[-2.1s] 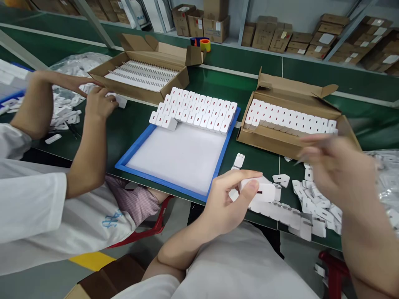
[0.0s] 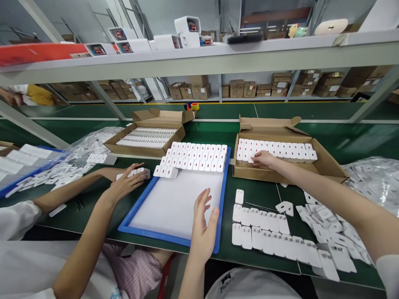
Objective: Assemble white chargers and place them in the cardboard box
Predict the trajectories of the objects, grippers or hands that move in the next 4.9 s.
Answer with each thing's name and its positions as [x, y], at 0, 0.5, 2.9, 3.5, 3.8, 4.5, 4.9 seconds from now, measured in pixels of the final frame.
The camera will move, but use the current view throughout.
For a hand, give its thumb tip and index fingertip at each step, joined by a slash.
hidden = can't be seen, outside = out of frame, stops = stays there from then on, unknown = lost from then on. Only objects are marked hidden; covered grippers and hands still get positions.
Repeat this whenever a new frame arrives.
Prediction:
white charger: [239, 197] [239, 197] [244, 220] [249, 224] [252, 226] [252, 203] [262, 159]
left hand: [213, 205]/[210, 189] [230, 202]/[232, 192] [234, 209]/[253, 208] [241, 219]/[255, 209] [244, 222]/[257, 207] [248, 204]/[251, 189] [239, 207]/[239, 189]
right hand: [249, 154]/[250, 155] [247, 195]/[237, 194] [263, 235]/[252, 238] [261, 228]/[250, 206] [258, 225]/[251, 214] [256, 209]/[251, 188] [260, 155]/[260, 154]

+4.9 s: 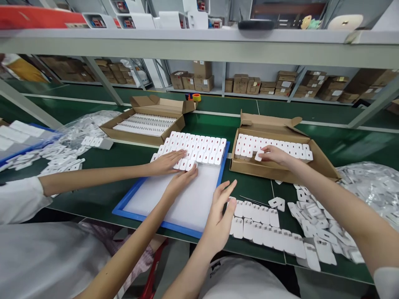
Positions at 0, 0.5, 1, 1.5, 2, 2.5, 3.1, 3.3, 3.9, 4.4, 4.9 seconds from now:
white charger: [256, 213] [256, 213] [256, 213] [256, 213] [268, 203] [254, 213] [259, 214] [263, 217] [260, 217] [261, 218] [265, 217]
white slotted charger cap: hidden hidden hidden hidden hidden [303, 194] [282, 200] [274, 221] [262, 222] [262, 225] [266, 228]
left hand: [233, 198]/[235, 182] [224, 197]/[227, 186] [220, 192]/[221, 184] [232, 196]/[234, 187] [248, 198]/[272, 220] [255, 203]/[265, 205] [256, 204]/[267, 209] [255, 204]/[269, 208] [255, 210]/[268, 208] [257, 219]/[269, 212] [257, 222]/[261, 205]
right hand: [258, 152]/[258, 150] [255, 151]/[256, 152] [260, 152]/[259, 151] [259, 209]/[255, 204] [282, 207]/[277, 196] [288, 198]/[280, 186] [292, 209]/[282, 202] [292, 228]/[277, 223] [273, 235]/[265, 207] [266, 225]/[262, 210] [274, 230]/[269, 208]

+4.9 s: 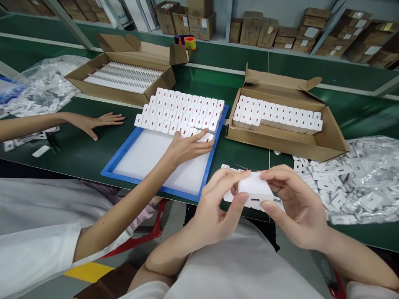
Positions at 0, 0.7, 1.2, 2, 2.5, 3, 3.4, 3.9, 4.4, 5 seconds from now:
white charger: [256, 192] [255, 164] [270, 122] [266, 122] stops
white charger: [266, 186] [266, 186] [266, 186] [266, 186] [275, 176] [262, 174] [264, 182] [272, 192] [268, 193] [264, 195]
white slotted charger cap: [256, 200] [256, 172] hidden hidden hidden hidden hidden hidden hidden hidden
white slotted charger cap: hidden hidden [279, 172] [279, 172] [279, 172] [279, 172] [274, 174] [281, 163] [295, 187] [266, 199]
left hand: [246, 194]/[254, 176] [245, 171]/[246, 155] [231, 169]/[230, 155] [221, 169]/[221, 157] [250, 177]/[254, 177] [252, 164]/[270, 173] [257, 175]/[264, 178] [263, 192]/[273, 186] [259, 196]/[269, 183] [251, 185]/[269, 183]
right hand: [264, 202]/[262, 179] [251, 175]/[250, 156] [266, 120]/[269, 115] [265, 148]/[263, 142] [281, 171]/[276, 171] [278, 194]/[275, 184] [281, 172]/[269, 169] [288, 167]/[281, 166] [300, 196]/[295, 194] [275, 211]/[266, 217]

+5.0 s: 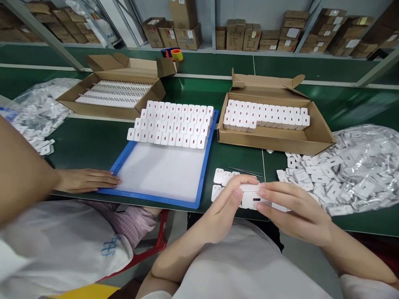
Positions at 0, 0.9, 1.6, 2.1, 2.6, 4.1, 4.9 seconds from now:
white charger: [252, 195] [248, 191] [250, 184] [270, 124] [260, 125] stops
white charger: [251, 184] [251, 184] [251, 184] [251, 184] [251, 184] [251, 175] [252, 193]
white slotted charger cap: [254, 199] [249, 191] [251, 187] hidden hidden hidden hidden
left hand: [238, 188]/[258, 183] [239, 187]/[251, 178] [243, 185]/[250, 174] [219, 170]/[222, 158] [198, 171]/[205, 163] [231, 175]/[244, 174] [250, 185]/[255, 178]
right hand: [266, 210]/[256, 217] [254, 193]/[253, 177] [257, 186]/[253, 172] [263, 129]/[268, 118] [255, 121]/[255, 123] [259, 181]/[252, 165] [262, 206]/[253, 193]

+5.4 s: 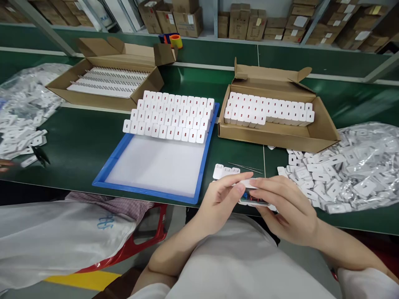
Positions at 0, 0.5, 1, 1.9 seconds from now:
white charger: [253, 194] [248, 184] stops
white slotted charger cap: hidden [285, 175] [282, 177] [259, 180]
left hand: [244, 183]/[254, 175] [235, 176]/[251, 176] [238, 174]/[254, 175] [237, 171]/[251, 174]
right hand: [261, 202]/[249, 194] [290, 172]/[287, 164] [281, 178]/[283, 177] [263, 180]/[261, 178]

